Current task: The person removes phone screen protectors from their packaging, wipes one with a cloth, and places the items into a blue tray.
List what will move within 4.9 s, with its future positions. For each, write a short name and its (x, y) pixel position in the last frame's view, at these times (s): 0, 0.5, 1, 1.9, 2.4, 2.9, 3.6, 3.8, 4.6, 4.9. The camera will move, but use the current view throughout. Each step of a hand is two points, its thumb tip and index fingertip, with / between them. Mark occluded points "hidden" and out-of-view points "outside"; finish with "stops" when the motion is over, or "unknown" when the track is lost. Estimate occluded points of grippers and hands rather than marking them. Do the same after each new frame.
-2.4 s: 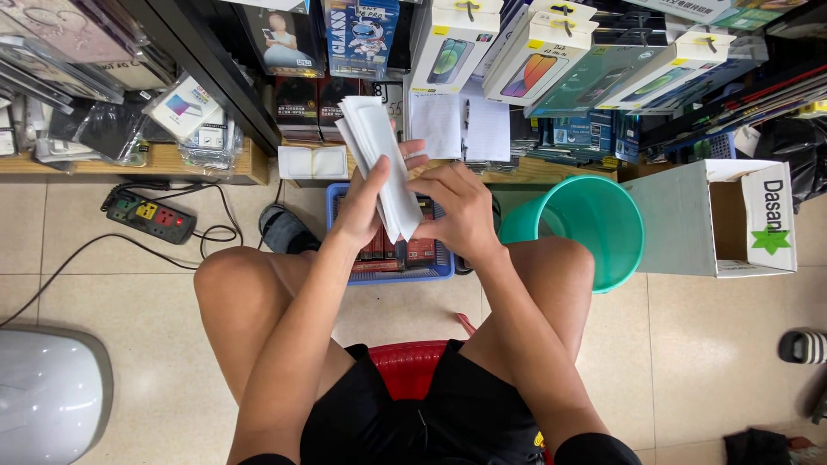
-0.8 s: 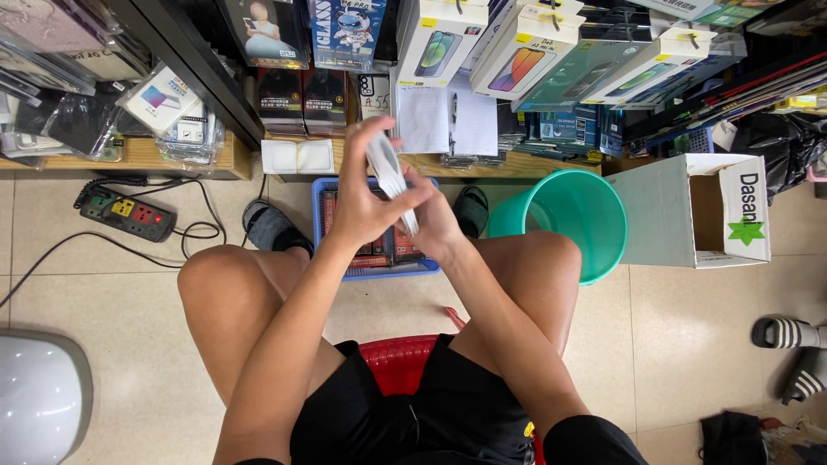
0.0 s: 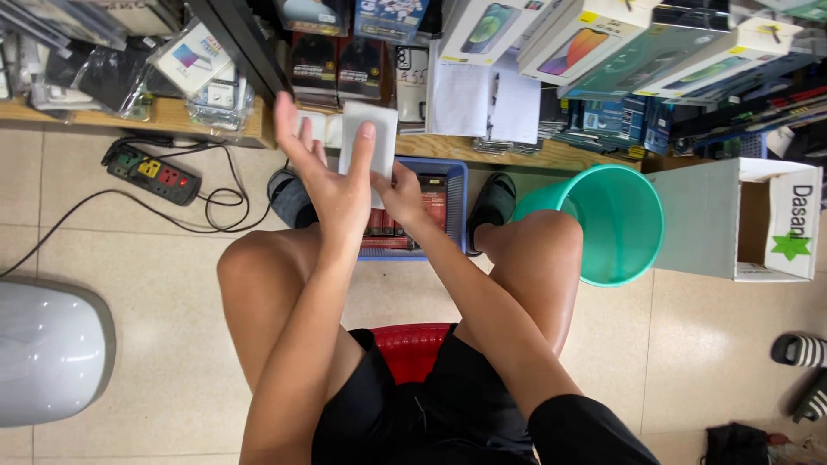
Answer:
stack of white-sleeved screen protectors: (367, 151) (353, 195) stops
white protector sleeve: hidden hidden (358, 173) (404, 152) (446, 155) (457, 166) (425, 140) (438, 157) (437, 142) (450, 130)
black glass screen protector: hidden hidden hidden hidden hidden (513, 139) (515, 140) (503, 144) (491, 151) (484, 148)
left hand: (371, 127)/(279, 96) (456, 210)/(457, 185) (443, 173)/(429, 142) (445, 148)/(401, 122) (439, 177)/(455, 112) (483, 202)/(469, 123) (412, 134)/(384, 100) (429, 141)/(421, 121) (424, 129)/(424, 136) (440, 133)/(440, 132)
right hand: (372, 172)/(373, 171) (352, 184)/(359, 190) (378, 169)/(388, 179) (401, 225)/(423, 203) (482, 140)/(480, 140) (517, 165)/(513, 94) (578, 117)/(524, 97) (558, 113)/(497, 103) (539, 120)/(481, 122) (521, 133)/(516, 127)

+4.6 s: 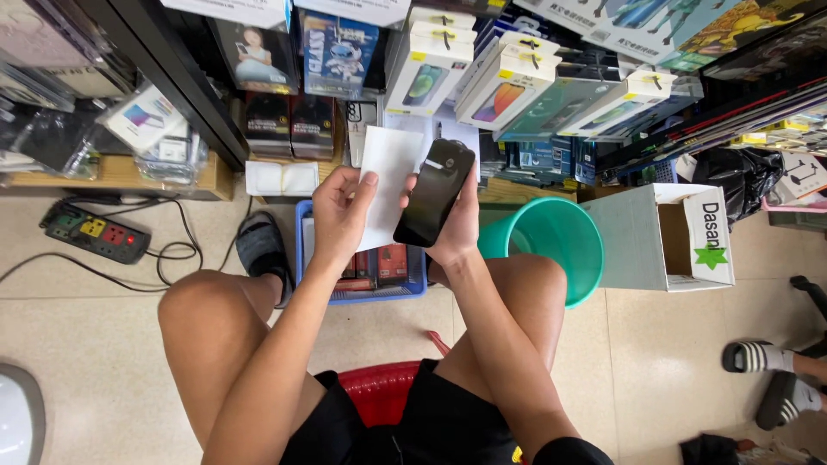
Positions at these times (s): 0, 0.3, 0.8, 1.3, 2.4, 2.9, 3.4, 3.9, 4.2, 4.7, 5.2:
white protector sleeve: (385, 187) (395, 176) (380, 177) (359, 174) (363, 182) (355, 178) (345, 175) (358, 176) (382, 190) (409, 221) (412, 239)
black glass screen protector: (434, 192) (428, 190) (398, 187) (394, 190) (437, 174) (479, 183) (474, 196) (444, 181) (466, 165) (484, 156) (473, 165)
left hand: (372, 176)/(373, 182) (386, 179)/(386, 178) (385, 186)/(387, 167) (381, 175)/(374, 177) (358, 171)/(361, 177) (338, 155)/(355, 172) (334, 155)/(348, 172) (358, 162)/(364, 174) (373, 181)/(377, 192) (405, 211)/(410, 211) (405, 230)/(409, 236)
right hand: (472, 164)/(422, 168) (458, 175)/(456, 171) (420, 180)/(414, 156) (423, 184)/(420, 172) (460, 182)/(436, 154) (503, 189)/(458, 164) (501, 198)/(463, 184) (467, 198)/(423, 158) (493, 172)/(461, 149) (512, 160)/(496, 139) (505, 178)/(489, 155)

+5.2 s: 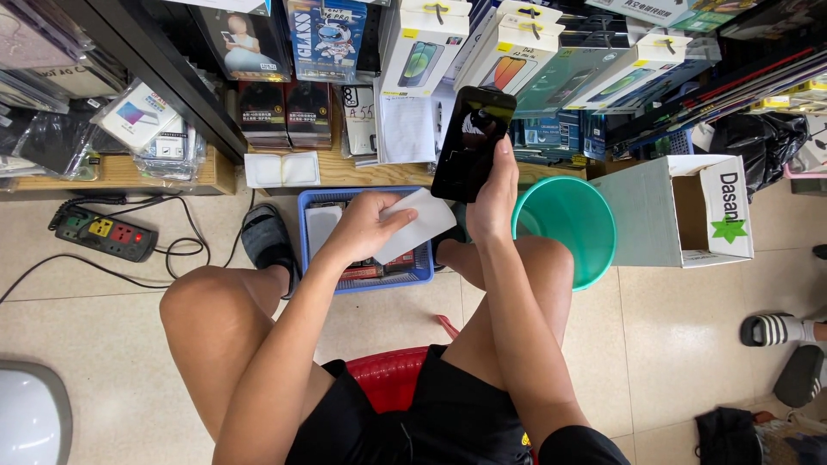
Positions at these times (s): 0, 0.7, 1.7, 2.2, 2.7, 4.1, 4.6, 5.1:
white protector sleeve: (413, 225) (412, 230) (405, 228) (399, 217) (397, 223) (384, 247) (390, 242) (396, 237)
black glass screen protector: (473, 145) (467, 147) (446, 153) (429, 146) (427, 158) hidden hidden hidden
left hand: (406, 215)/(411, 221) (413, 223)/(414, 224) (409, 203)/(407, 218) (407, 184)/(410, 195) (408, 192)/(410, 204) (348, 169)/(356, 162) (341, 176)/(356, 160) (416, 228)/(427, 226)
right hand: (508, 157)/(490, 133) (499, 149)/(478, 127) (474, 153)/(467, 138) (462, 151)/(447, 151) (471, 149)/(451, 131) (386, 243)/(389, 243) (403, 247)/(405, 247) (331, 255)/(346, 254)

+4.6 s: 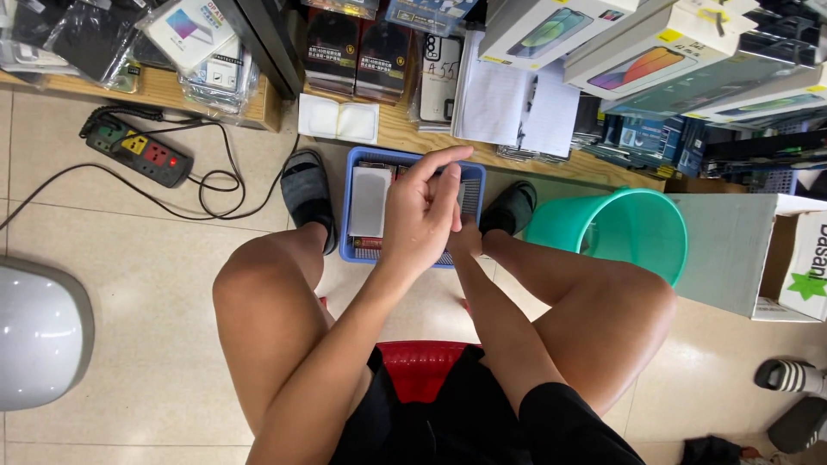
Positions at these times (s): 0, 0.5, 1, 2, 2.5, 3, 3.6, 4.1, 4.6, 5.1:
white protector sleeve: hidden hidden hidden (451, 150) (451, 141) (492, 174) (514, 224) (519, 252) (477, 157) (491, 167)
black glass screen protector: hidden hidden hidden hidden hidden (510, 90) (579, 157) (631, 167) (582, 180) (504, 180)
left hand: (452, 170)/(475, 154) (513, 240)/(524, 237) (512, 230)/(517, 221) (468, 124)/(477, 124) (446, 116)/(447, 124) (500, 154)/(496, 159) (517, 217)/(518, 217) (531, 242)/(531, 241) (480, 145)/(469, 148) (511, 168)/(500, 179)
right hand: (452, 222)/(453, 222) (379, 219)/(394, 220) (385, 220)/(386, 222) (493, 184)/(486, 178) (466, 220)/(488, 175) (577, 168)/(570, 150) (633, 148)/(604, 153) (669, 197)/(642, 131) (657, 159)/(575, 122) (549, 156)/(507, 148)

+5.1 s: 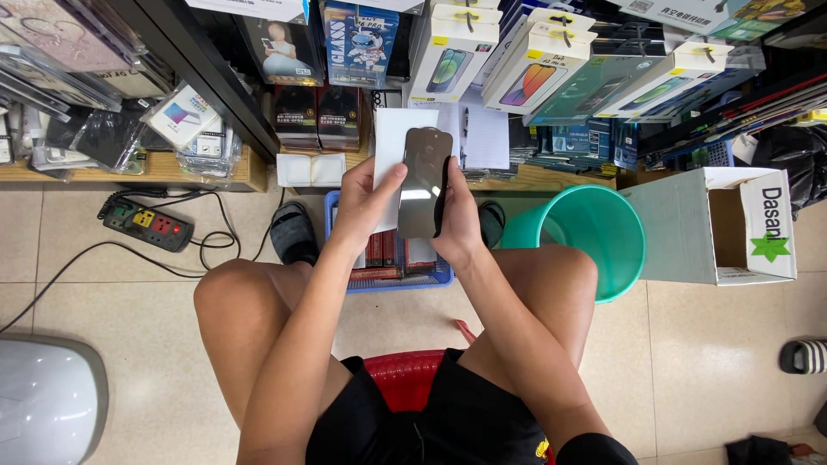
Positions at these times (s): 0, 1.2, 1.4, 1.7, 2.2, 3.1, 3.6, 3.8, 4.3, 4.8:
white protector sleeve: (394, 165) (394, 173) (399, 171) (414, 168) (415, 135) (391, 159) (393, 157) (393, 157) (383, 157) (395, 176)
black glass screen protector: (424, 182) (433, 182) (445, 170) (442, 170) (409, 163) (423, 174) (420, 176) (422, 176) (422, 168) (487, 154)
left hand: (407, 162)/(404, 174) (413, 168)/(407, 180) (400, 172)/(400, 189) (408, 174)/(422, 192) (405, 176)/(423, 151) (395, 162)/(401, 159) (398, 170)/(401, 182) (403, 169)/(402, 185) (403, 171)/(398, 164) (395, 166)/(400, 174)
right hand: (451, 157)/(422, 158) (461, 154)/(444, 164) (473, 149)/(442, 167) (472, 162)/(452, 162) (421, 176)/(411, 164) (443, 167)/(448, 152) (442, 168)/(441, 154) (445, 168)/(444, 152) (404, 191)/(448, 136) (490, 157)/(486, 128)

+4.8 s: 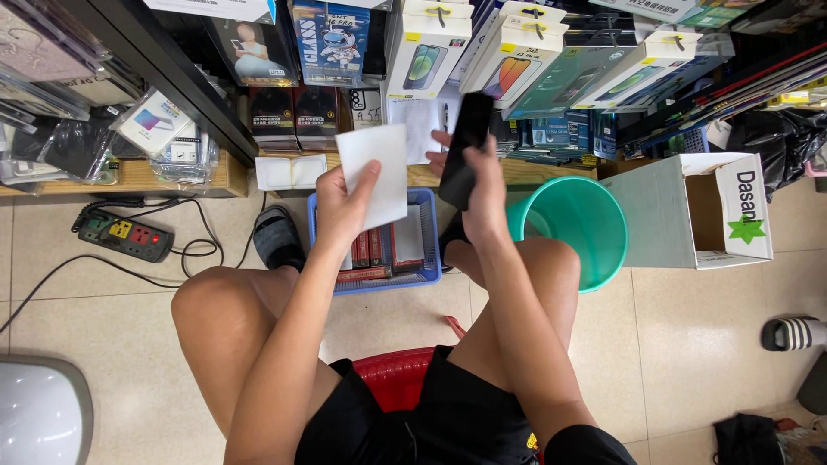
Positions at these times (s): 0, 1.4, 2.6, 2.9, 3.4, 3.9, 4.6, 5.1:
white protector sleeve: (375, 176) (415, 243) (411, 248) (412, 249) (408, 219) (407, 212) (386, 174) (364, 220)
black glass screen protector: (465, 150) (480, 157) (488, 156) (473, 154) (438, 142) (431, 159) hidden hidden
left hand: (374, 166)/(380, 174) (418, 231)/(421, 232) (427, 239)/(425, 242) (427, 237)/(425, 240) (410, 186)/(413, 198) (411, 187)/(408, 198) (368, 161)/(357, 143) (384, 203)/(385, 210)
right hand: (468, 153)/(463, 124) (530, 149)/(449, 136) (546, 149)/(458, 140) (522, 146)/(444, 136) (474, 146)/(448, 113) (469, 142)/(431, 141) (404, 170)/(398, 177) (365, 226)/(384, 213)

